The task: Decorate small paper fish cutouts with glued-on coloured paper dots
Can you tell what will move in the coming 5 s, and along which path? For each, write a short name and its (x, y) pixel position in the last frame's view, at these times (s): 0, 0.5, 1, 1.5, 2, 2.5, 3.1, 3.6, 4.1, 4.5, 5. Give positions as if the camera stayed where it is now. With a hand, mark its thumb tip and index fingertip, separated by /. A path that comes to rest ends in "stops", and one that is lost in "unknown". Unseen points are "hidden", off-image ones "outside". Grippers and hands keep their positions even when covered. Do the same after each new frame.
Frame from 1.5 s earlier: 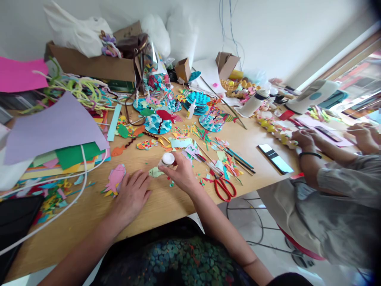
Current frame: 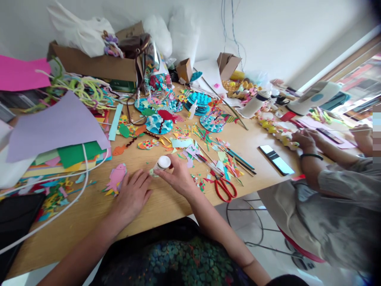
small white glue bottle: (164, 163) (167, 160) (162, 157) (162, 157) (168, 157) (165, 162) (165, 164) (165, 159) (162, 164) (168, 160) (166, 155)
right hand: (155, 171)/(160, 164) (158, 167)/(163, 162) (154, 163)/(159, 158) (154, 163)/(159, 157) (159, 164)/(165, 159) (159, 170)/(164, 163) (157, 171)/(163, 163) (155, 166)/(160, 160) (153, 170)/(159, 163) (159, 168)/(164, 162) (157, 162)/(162, 157)

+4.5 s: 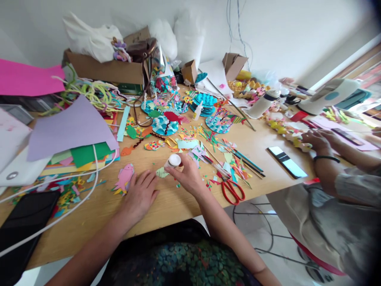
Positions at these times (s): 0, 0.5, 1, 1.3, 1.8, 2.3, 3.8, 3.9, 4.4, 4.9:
small white glue bottle: (174, 161) (172, 157) (169, 159) (173, 158) (173, 163) (172, 166) (174, 167) (174, 167) (195, 153) (197, 109)
left hand: (156, 189)/(159, 180) (156, 189)/(159, 180) (155, 189)/(159, 179) (155, 189)/(158, 179) (155, 189)/(159, 179) (156, 189)/(158, 180) (177, 174)/(173, 163) (176, 172)/(173, 164) (179, 171)/(181, 159) (161, 181)/(161, 187)
right hand: (165, 169)/(171, 163) (164, 164)/(169, 159) (160, 165)/(166, 160) (164, 165)/(170, 160) (163, 170)/(169, 164) (164, 172)/(169, 165) (183, 163)/(177, 164) (183, 167)/(177, 166) (185, 159)/(187, 154) (191, 116)/(193, 114)

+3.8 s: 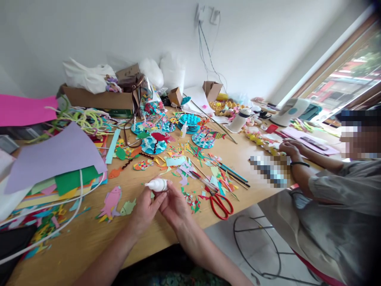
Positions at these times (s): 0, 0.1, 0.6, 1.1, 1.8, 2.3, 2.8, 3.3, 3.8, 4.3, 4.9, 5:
small white glue bottle: (158, 185) (157, 185) (173, 173) (181, 130) (177, 133) stops
red paper dot: hidden hidden hidden (164, 196) (164, 196) hidden hidden hidden hidden hidden (154, 204) (154, 203)
left hand: (163, 192)/(161, 181) (163, 190)/(161, 182) (165, 189)/(167, 176) (148, 200)/(148, 207) (139, 198)/(145, 196) (139, 202)/(144, 199) (140, 203)/(146, 203) (146, 204)/(151, 204) (154, 203)/(157, 202) (156, 204)/(155, 210) (155, 203)/(152, 206) (155, 203)/(152, 206)
right hand: (168, 181)/(164, 182) (168, 184)/(163, 184) (169, 177)/(171, 172) (177, 134)/(179, 133) (185, 145)/(184, 143) (167, 196)/(165, 197) (167, 197)/(164, 199) (167, 199)/(164, 200) (164, 202)/(161, 203) (159, 208)/(157, 207) (159, 203)/(158, 203) (160, 203)/(158, 202)

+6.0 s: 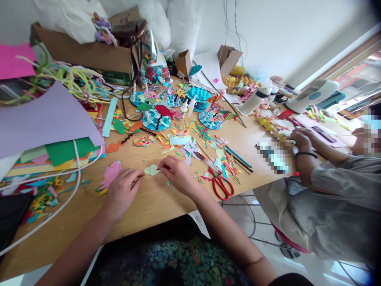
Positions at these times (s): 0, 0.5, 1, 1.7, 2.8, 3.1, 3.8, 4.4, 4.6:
right hand: (160, 169)/(158, 172) (153, 165)/(153, 166) (152, 166)/(152, 166) (153, 165)/(154, 166) stops

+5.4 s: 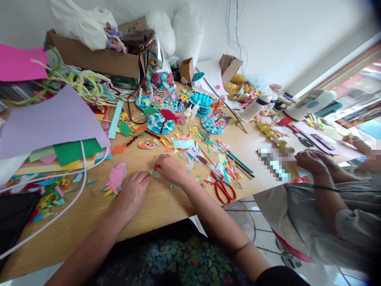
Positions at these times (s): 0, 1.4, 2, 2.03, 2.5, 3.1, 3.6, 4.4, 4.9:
green paper dot: (173, 186) hidden hidden hidden (174, 188) (160, 182) (159, 182) hidden hidden
left hand: (145, 182)/(154, 179) (152, 187)/(158, 185) (158, 190)/(163, 186) (160, 190)/(164, 186) (174, 189)/(174, 189) (159, 186)/(158, 188) (159, 185)/(159, 188) (148, 181)/(154, 180) (150, 184)/(155, 184)
right hand: (158, 166)/(156, 169) (177, 187)/(171, 185) (179, 185)/(177, 186) (178, 185)/(177, 186) (177, 189)/(175, 188) (166, 182)/(163, 183) (165, 183)/(162, 185) (161, 182)/(158, 183) (160, 184)/(158, 186)

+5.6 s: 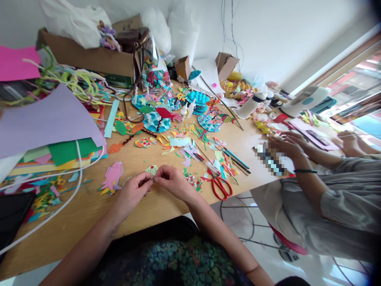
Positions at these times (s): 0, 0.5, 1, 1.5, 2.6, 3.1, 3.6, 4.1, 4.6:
green paper dot: (154, 180) (153, 177) (155, 172) hidden hidden hidden hidden hidden hidden
left hand: (154, 182)/(154, 184) (150, 181)/(152, 184) (146, 177)/(150, 178) (140, 176)/(150, 175) (139, 178)/(152, 174) stops
right hand: (155, 179)/(157, 180) (157, 177)/(155, 179) (159, 171)/(156, 174) (155, 168)/(154, 169) (156, 167)/(154, 167) (155, 168)/(152, 171) stops

